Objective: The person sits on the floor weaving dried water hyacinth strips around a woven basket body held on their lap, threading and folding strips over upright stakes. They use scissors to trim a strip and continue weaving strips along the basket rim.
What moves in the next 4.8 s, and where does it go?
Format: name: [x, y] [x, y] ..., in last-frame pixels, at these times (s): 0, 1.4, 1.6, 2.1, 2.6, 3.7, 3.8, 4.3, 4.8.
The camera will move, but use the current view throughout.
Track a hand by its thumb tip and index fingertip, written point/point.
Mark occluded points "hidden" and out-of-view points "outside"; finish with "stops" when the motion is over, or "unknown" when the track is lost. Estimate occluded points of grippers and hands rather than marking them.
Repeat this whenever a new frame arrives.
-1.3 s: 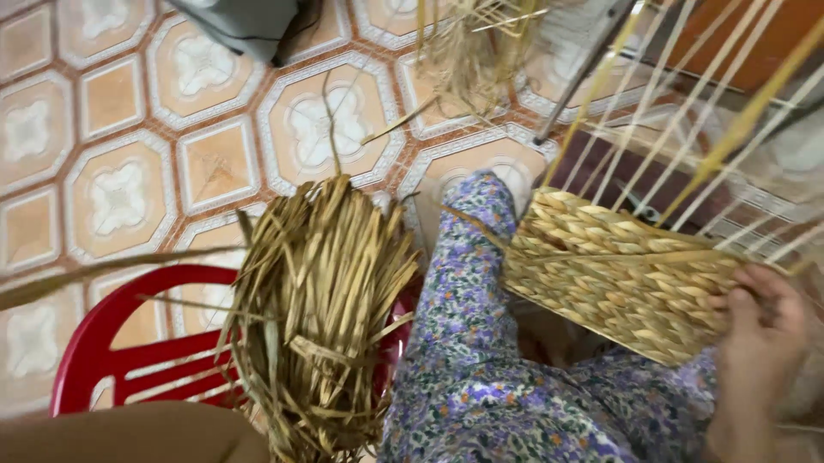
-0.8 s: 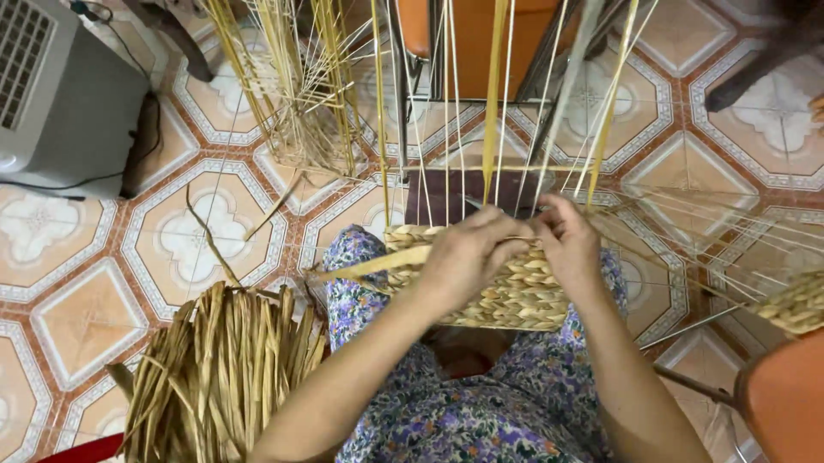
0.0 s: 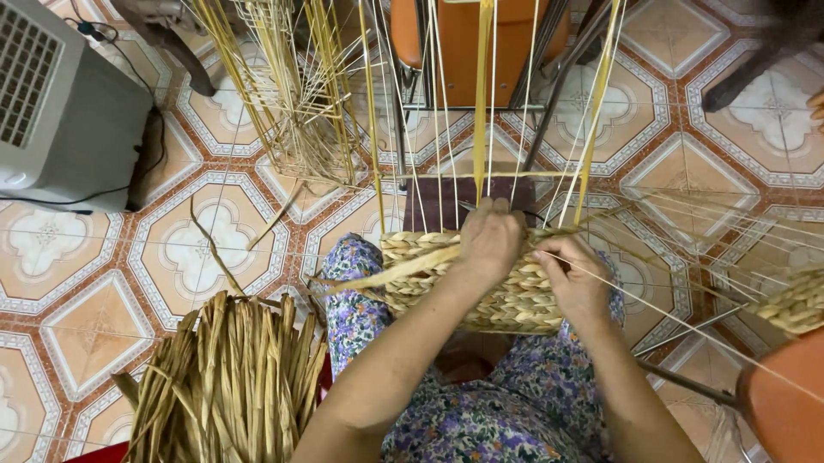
dried water hyacinth strip: [418, 265] [453, 216] [473, 260] [503, 241] [390, 249] [362, 229] [372, 249] [390, 273] [433, 241]
left hand: [525, 244]/[511, 234] [508, 190]/[514, 198] [458, 151]/[495, 161] [493, 232]/[485, 217] [486, 244]/[478, 224] [496, 216]/[476, 173] [477, 227]/[462, 203] [494, 261]/[469, 233] [432, 223]/[433, 214]
right hand: [536, 251]/[539, 253] [528, 221]/[528, 218] [523, 221]/[518, 215] [523, 216]/[521, 211] [503, 236]/[499, 225] [502, 229]/[497, 223] [498, 225]/[498, 220] [513, 211]/[516, 206] [483, 229]/[484, 222]

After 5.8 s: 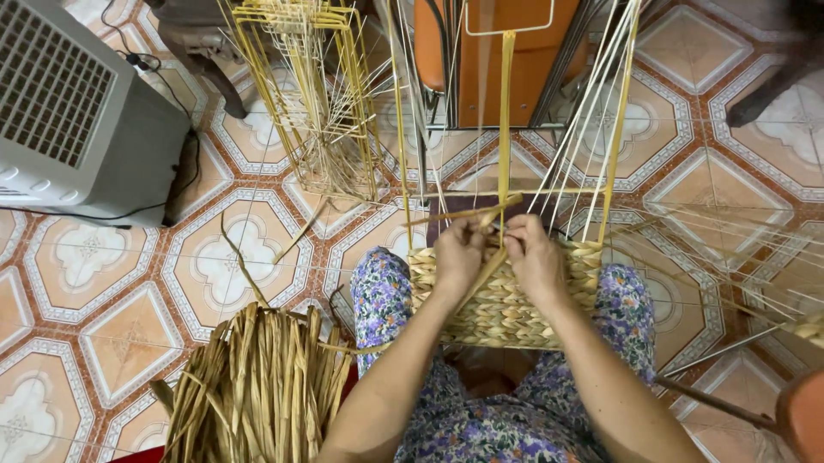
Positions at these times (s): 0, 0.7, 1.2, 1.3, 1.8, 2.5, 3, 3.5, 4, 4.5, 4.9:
dried water hyacinth strip: [483, 277] [467, 291] [480, 283] [396, 345] [383, 239] [374, 195] [365, 277] [425, 270] [380, 276] [382, 303] [378, 300]
left hand: [485, 237]/[489, 225] [452, 251]/[449, 252] [472, 296]/[454, 267] [505, 306]/[495, 247] [464, 248]/[467, 235] [438, 212]/[458, 199] [446, 255]/[434, 247] [432, 293]/[435, 273] [455, 252]/[457, 247] [409, 206]/[429, 192] [434, 274]/[444, 246]
right hand: [508, 240]/[511, 229] [577, 253]/[574, 241] [564, 262]/[555, 252] [548, 259]/[541, 247] [488, 258]/[488, 246] [497, 243]/[491, 240] [489, 241]/[493, 237] [479, 269]/[471, 243] [475, 244]/[478, 239] [474, 243]/[471, 238] [483, 239]/[474, 231]

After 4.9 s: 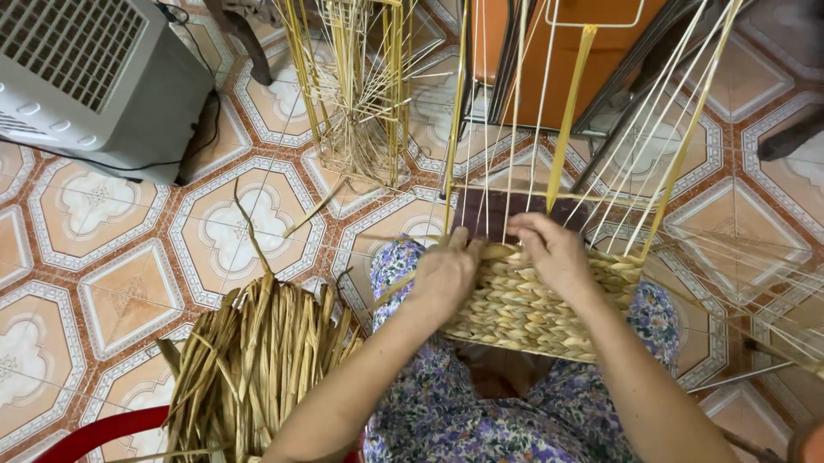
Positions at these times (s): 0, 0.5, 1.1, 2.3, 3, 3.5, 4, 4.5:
dried water hyacinth strip: [402, 283] [446, 201] [473, 127] [453, 240] [405, 216] [369, 269] [452, 247] [449, 243]
left hand: [462, 264]/[477, 237] [485, 241]/[480, 233] [482, 196]/[498, 187] [448, 250]/[446, 240] [476, 226]/[471, 226] [476, 231]/[484, 220] [446, 241]/[437, 227] [443, 254]/[436, 239]
right hand: [518, 235]/[510, 225] [494, 233]/[494, 231] [497, 236]/[494, 228] [474, 251]/[476, 244] [488, 229]/[491, 223] [485, 236]/[475, 229] [477, 231]/[481, 227] [464, 255]/[463, 237]

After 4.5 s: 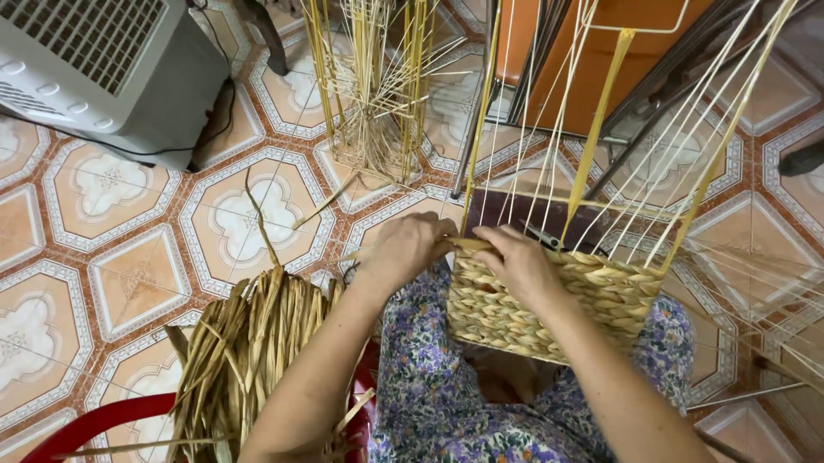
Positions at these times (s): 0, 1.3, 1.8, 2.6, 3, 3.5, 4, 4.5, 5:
dried water hyacinth strip: [461, 242] [453, 244] [455, 240] [450, 263] [447, 266] [420, 267] [419, 242] [462, 234] [484, 204]
left hand: [455, 252]/[449, 237] [451, 251]/[439, 231] [448, 243]/[445, 234] [455, 216]/[468, 216] [418, 226]/[417, 214] [467, 285]/[442, 263] [445, 249]/[447, 246] [460, 230]/[472, 222] [458, 219]/[474, 222]
right hand: [475, 254]/[475, 236] [483, 230]/[485, 225] [468, 249]/[466, 241] [471, 231]/[468, 235] [469, 220]/[459, 206] [454, 223]/[464, 224] [442, 232]/[444, 228] [465, 210]/[459, 204] [480, 229]/[491, 206]

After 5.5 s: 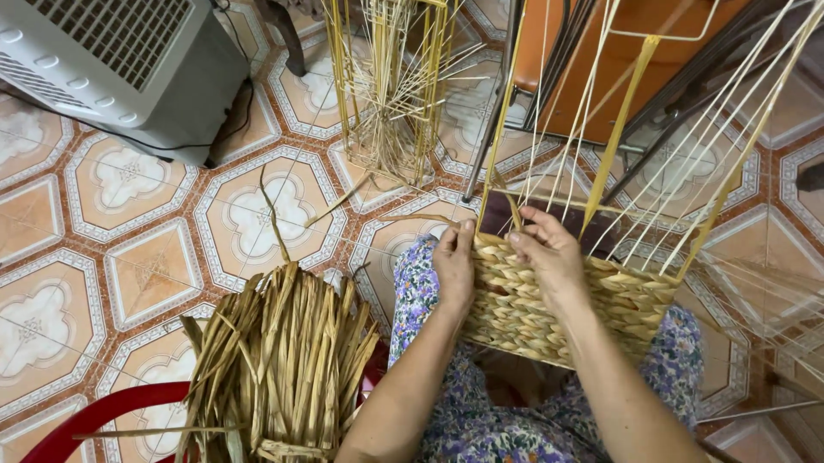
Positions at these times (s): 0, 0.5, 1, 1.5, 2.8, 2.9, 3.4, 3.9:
partly woven basket with upright stakes: [566, 298] [568, 304] [570, 307] [568, 307] [588, 297] [588, 299] [555, 295] [558, 299]
dried water hyacinth strip: [514, 212] [496, 317] [507, 319] [526, 310] [546, 308] [543, 308] [529, 297] [547, 293]
left hand: [467, 227]/[475, 235] [494, 246]/[497, 236] [496, 233]/[491, 227] [496, 227]/[501, 225] [483, 246]/[489, 251] [485, 251]/[483, 243] [274, 318]/[275, 310] [264, 318]/[265, 318]
right hand: [512, 237]/[519, 214] [502, 295]/[500, 295] [506, 242]/[506, 236] [526, 253]/[533, 254] [546, 257]/[547, 249] [544, 256]/[544, 247] [529, 255]/[529, 247] [541, 252]/[540, 246]

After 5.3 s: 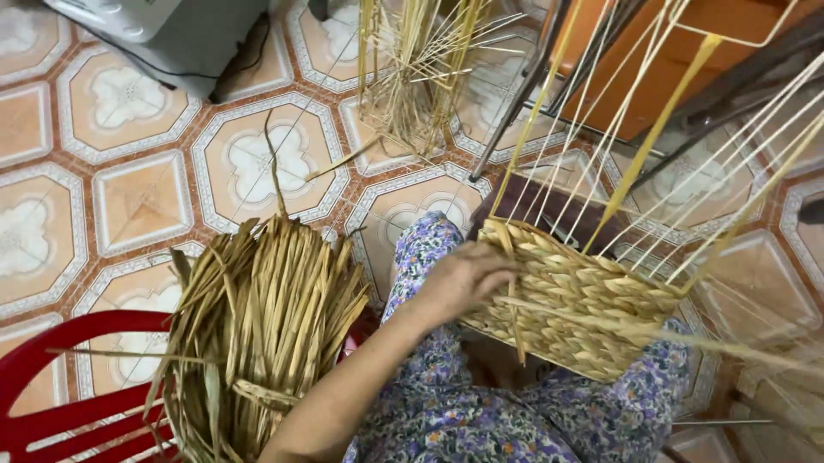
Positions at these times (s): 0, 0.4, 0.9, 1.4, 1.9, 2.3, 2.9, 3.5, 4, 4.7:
dried water hyacinth strip: [514, 296] [526, 310] [509, 310] [513, 309] [547, 224] [561, 193] [548, 259] [547, 236] [546, 235] [567, 282]
long dried water hyacinth strip: [657, 332] [692, 419] [699, 298] [698, 294] [697, 296] [620, 328] [587, 268] [663, 296] [659, 218] [646, 219]
left hand: [514, 283]/[515, 269] [514, 225]/[511, 215] [505, 235]/[504, 226] [515, 220]/[510, 211] [526, 231]/[525, 227] [524, 218]/[524, 220] [531, 214]/[532, 223] [526, 212]/[529, 203] [539, 222]/[530, 219] [542, 224]/[540, 223]

